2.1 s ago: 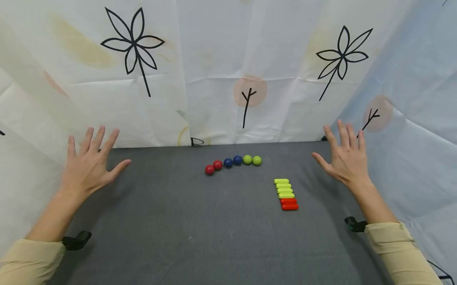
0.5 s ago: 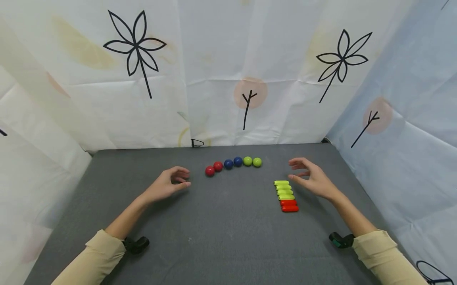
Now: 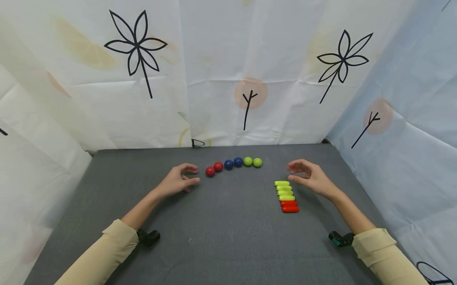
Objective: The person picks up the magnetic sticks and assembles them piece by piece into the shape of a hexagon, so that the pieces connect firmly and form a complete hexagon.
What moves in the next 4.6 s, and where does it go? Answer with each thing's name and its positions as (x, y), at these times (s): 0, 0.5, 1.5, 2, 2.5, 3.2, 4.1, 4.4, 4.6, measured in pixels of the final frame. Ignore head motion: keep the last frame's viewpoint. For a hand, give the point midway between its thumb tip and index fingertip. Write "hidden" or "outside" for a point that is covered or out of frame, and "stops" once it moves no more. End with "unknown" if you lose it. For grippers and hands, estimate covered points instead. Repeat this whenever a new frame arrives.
red magnetic ball: (210, 172) (211, 171) (208, 177) (206, 192) (204, 214) (200, 227) stops
yellow magnetic stick: (281, 184) (281, 184) (281, 184) (281, 184) (281, 184) (281, 184) (279, 179) (265, 181) (255, 186)
left hand: (196, 175) (206, 171) (206, 176) (204, 192) (203, 214) (200, 227) stops
right hand: (289, 173) (290, 173) (293, 173) (292, 175) (290, 177) (286, 181) (284, 178) (271, 180) (260, 185)

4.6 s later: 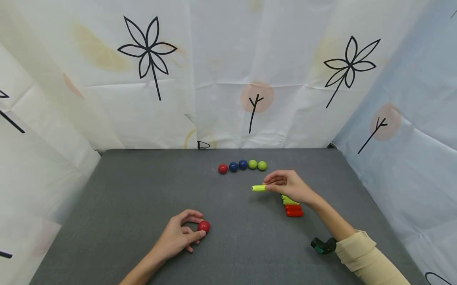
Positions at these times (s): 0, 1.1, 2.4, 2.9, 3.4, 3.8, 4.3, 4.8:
yellow magnetic stick: (259, 188) (215, 221) (214, 223) (213, 223) (213, 223) (213, 223) (213, 223) (211, 225)
red magnetic ball: (223, 169) (223, 169) (223, 169) (222, 168) (223, 171) (229, 193) (227, 217) (225, 221)
left hand: (203, 226) (204, 223) (208, 223) (208, 223) (209, 223) (209, 223) (208, 223) (213, 225)
right hand: (265, 187) (218, 218) (221, 166) (219, 168) (221, 171) (227, 195) (224, 219) (223, 222)

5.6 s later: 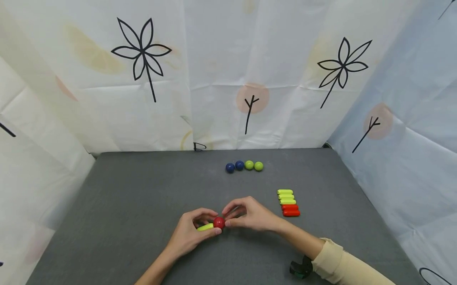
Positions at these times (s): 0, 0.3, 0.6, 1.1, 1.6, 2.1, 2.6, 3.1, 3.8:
red magnetic ball: (219, 223) (219, 223) (219, 223) (219, 223) (219, 222) (219, 222) (219, 222) (217, 223) (209, 223)
yellow magnetic stick: (285, 192) (285, 192) (285, 192) (285, 192) (283, 188) (268, 189) (240, 211) (229, 218) (222, 218)
right hand: (224, 221) (242, 203) (269, 188) (287, 190) (287, 188) (272, 189) (244, 210) (232, 216) (225, 216)

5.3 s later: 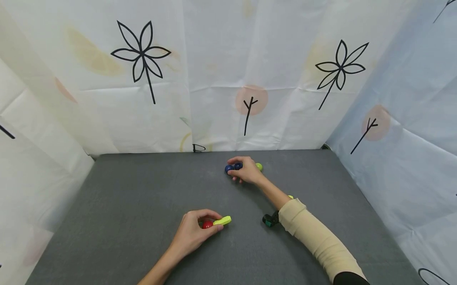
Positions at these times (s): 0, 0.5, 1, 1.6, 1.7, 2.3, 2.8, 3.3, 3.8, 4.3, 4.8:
yellow magnetic stick: (223, 221) (223, 221) (222, 221) (222, 222) (222, 223) (216, 224) stops
blue magnetic ball: (228, 169) (228, 170) (233, 191) (236, 217) (235, 218) (230, 221) stops
yellow magnetic stick: (291, 197) (291, 197) (291, 197) (291, 197) (291, 197) (291, 197) (291, 197) (291, 197) (285, 198) (272, 198) (247, 215)
right hand: (227, 168) (226, 170) (232, 191) (235, 218) (234, 219) (231, 218) (242, 209) (278, 194) (287, 198) (275, 198) (250, 216)

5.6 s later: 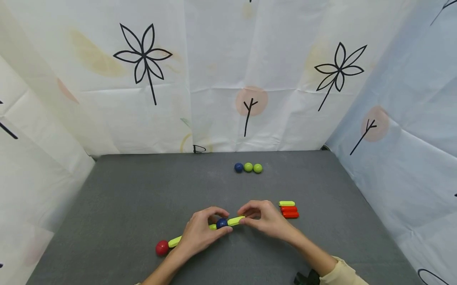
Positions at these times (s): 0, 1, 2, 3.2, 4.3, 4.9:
red magnetic ball: (162, 249) (155, 251) (155, 251) (146, 254) (140, 258) (140, 258)
yellow magnetic stick: (175, 242) (171, 243) (171, 243) (162, 245) (157, 247) (157, 247)
yellow magnetic stick: (213, 227) hidden hidden hidden (182, 235) (182, 235)
blue magnetic ball: (221, 224) (215, 224) (216, 224) (212, 223) hidden hidden
yellow magnetic stick: (236, 221) (231, 222) (230, 221) (222, 223) (220, 224) (220, 226)
blue magnetic ball: (239, 168) (239, 168) (237, 178) (237, 219) (233, 221) (233, 223)
right hand: (238, 219) (238, 165) (236, 178) (236, 220) (276, 195) (288, 203)

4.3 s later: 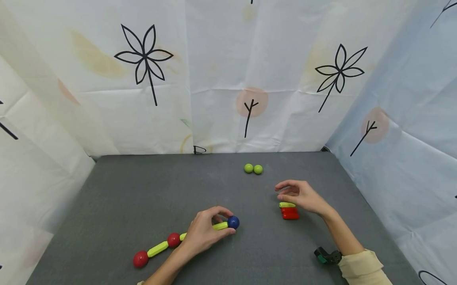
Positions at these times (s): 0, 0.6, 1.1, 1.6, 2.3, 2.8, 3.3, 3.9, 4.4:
red magnetic ball: (141, 259) (141, 259) (141, 259) (141, 259) (131, 265) stops
yellow magnetic stick: (158, 249) (158, 249) (158, 249) (158, 249) (149, 253) stops
blue magnetic ball: (233, 222) (233, 224) (233, 223) (233, 222) (225, 223) stops
yellow magnetic stick: (287, 205) (286, 205) (275, 201) (250, 218) (239, 221) stops
right hand: (277, 196) (289, 204) (277, 202) (252, 219) (240, 221) (246, 189) (248, 165) (246, 166) (245, 169)

